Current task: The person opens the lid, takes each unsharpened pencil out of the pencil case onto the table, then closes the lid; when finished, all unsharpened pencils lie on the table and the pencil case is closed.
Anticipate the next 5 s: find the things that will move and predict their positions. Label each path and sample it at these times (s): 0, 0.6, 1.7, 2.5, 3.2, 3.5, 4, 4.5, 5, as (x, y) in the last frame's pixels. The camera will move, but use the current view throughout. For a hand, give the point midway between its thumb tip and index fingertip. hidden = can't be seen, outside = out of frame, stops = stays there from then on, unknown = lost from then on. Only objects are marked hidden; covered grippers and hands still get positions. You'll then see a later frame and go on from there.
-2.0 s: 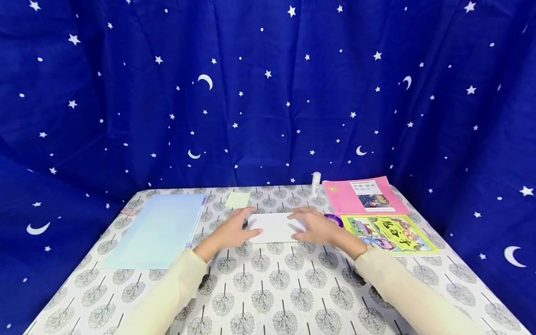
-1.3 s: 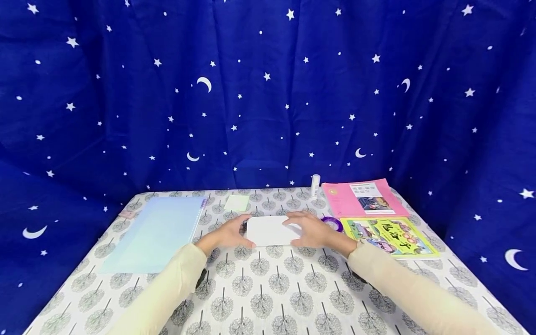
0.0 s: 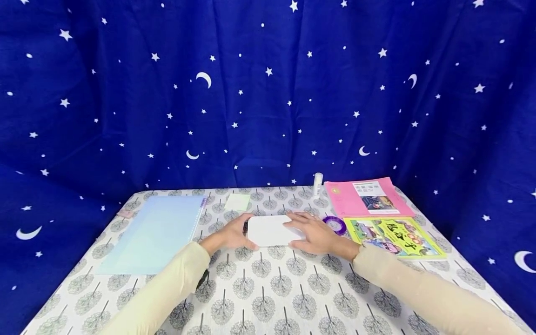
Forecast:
right hand: (296, 233) (295, 233) (294, 233) (294, 233) (295, 233) (296, 232) (296, 227) (301, 225) (306, 212)

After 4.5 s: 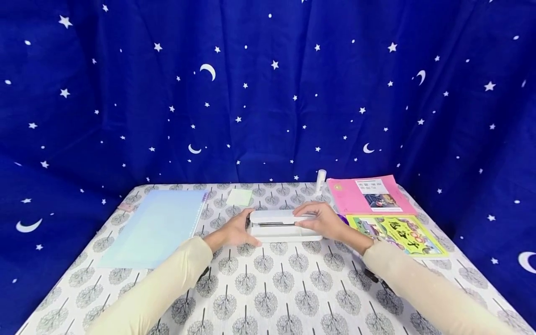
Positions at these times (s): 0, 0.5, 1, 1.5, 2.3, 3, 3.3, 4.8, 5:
right hand: (304, 222) (309, 210) (317, 199) (319, 209) (321, 219) (323, 222) (322, 221) (313, 221) (310, 221)

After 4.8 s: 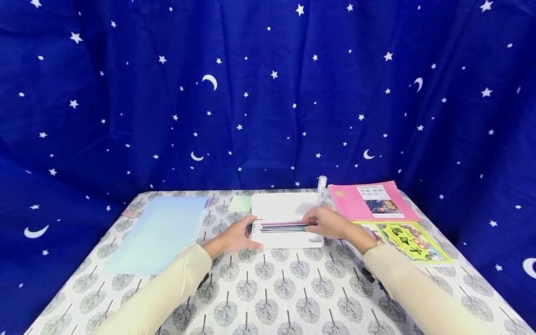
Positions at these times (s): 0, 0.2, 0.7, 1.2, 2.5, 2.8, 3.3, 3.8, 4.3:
red pencil: (288, 224) (288, 224) (288, 224) (289, 226) (289, 224) (290, 222) (293, 226) (295, 234) (293, 250)
right hand: (313, 226) (310, 227) (307, 227) (307, 228) (306, 226) (308, 223) (313, 227) (316, 236) (315, 249)

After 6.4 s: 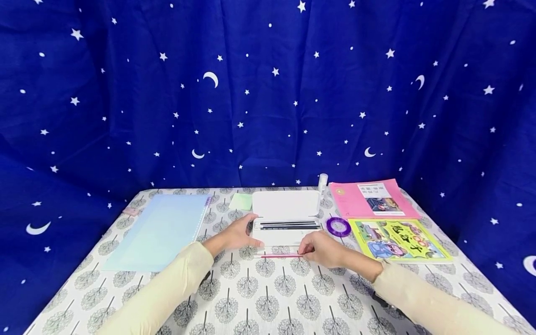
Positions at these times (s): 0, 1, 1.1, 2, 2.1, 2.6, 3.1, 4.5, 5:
dark blue pencil with white end: (286, 228) (286, 228) (285, 227) (284, 228) (284, 228) (285, 228) (285, 228) (286, 230) (287, 240)
right hand: (311, 257) (308, 231) (307, 230) (301, 227) (300, 227) (300, 227) (299, 226) (308, 233) (308, 244)

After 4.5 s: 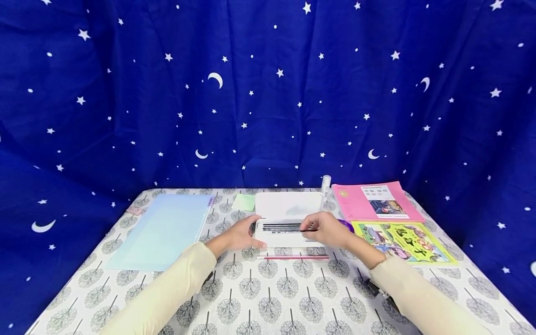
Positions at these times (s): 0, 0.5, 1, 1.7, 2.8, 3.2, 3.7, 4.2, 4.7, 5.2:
dark blue pencil with white end: (289, 232) (290, 242) (287, 256) (287, 260) (288, 259) (289, 259) stops
right hand: (311, 235) (311, 245) (309, 259) (303, 263) (304, 262) (307, 260) (310, 258) (312, 258) (312, 257) (309, 243)

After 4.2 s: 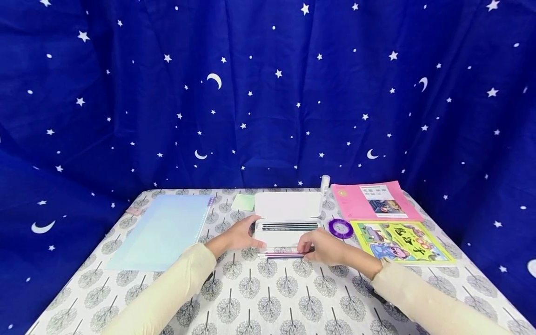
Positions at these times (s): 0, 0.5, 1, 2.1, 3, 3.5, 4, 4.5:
dark green pencil: (291, 230) (291, 230) (291, 230) (291, 230) (290, 228) (293, 229) (294, 232) (296, 243)
right hand: (312, 258) (311, 257) (308, 243) (304, 231) (305, 233) (306, 232) (308, 233) (313, 244)

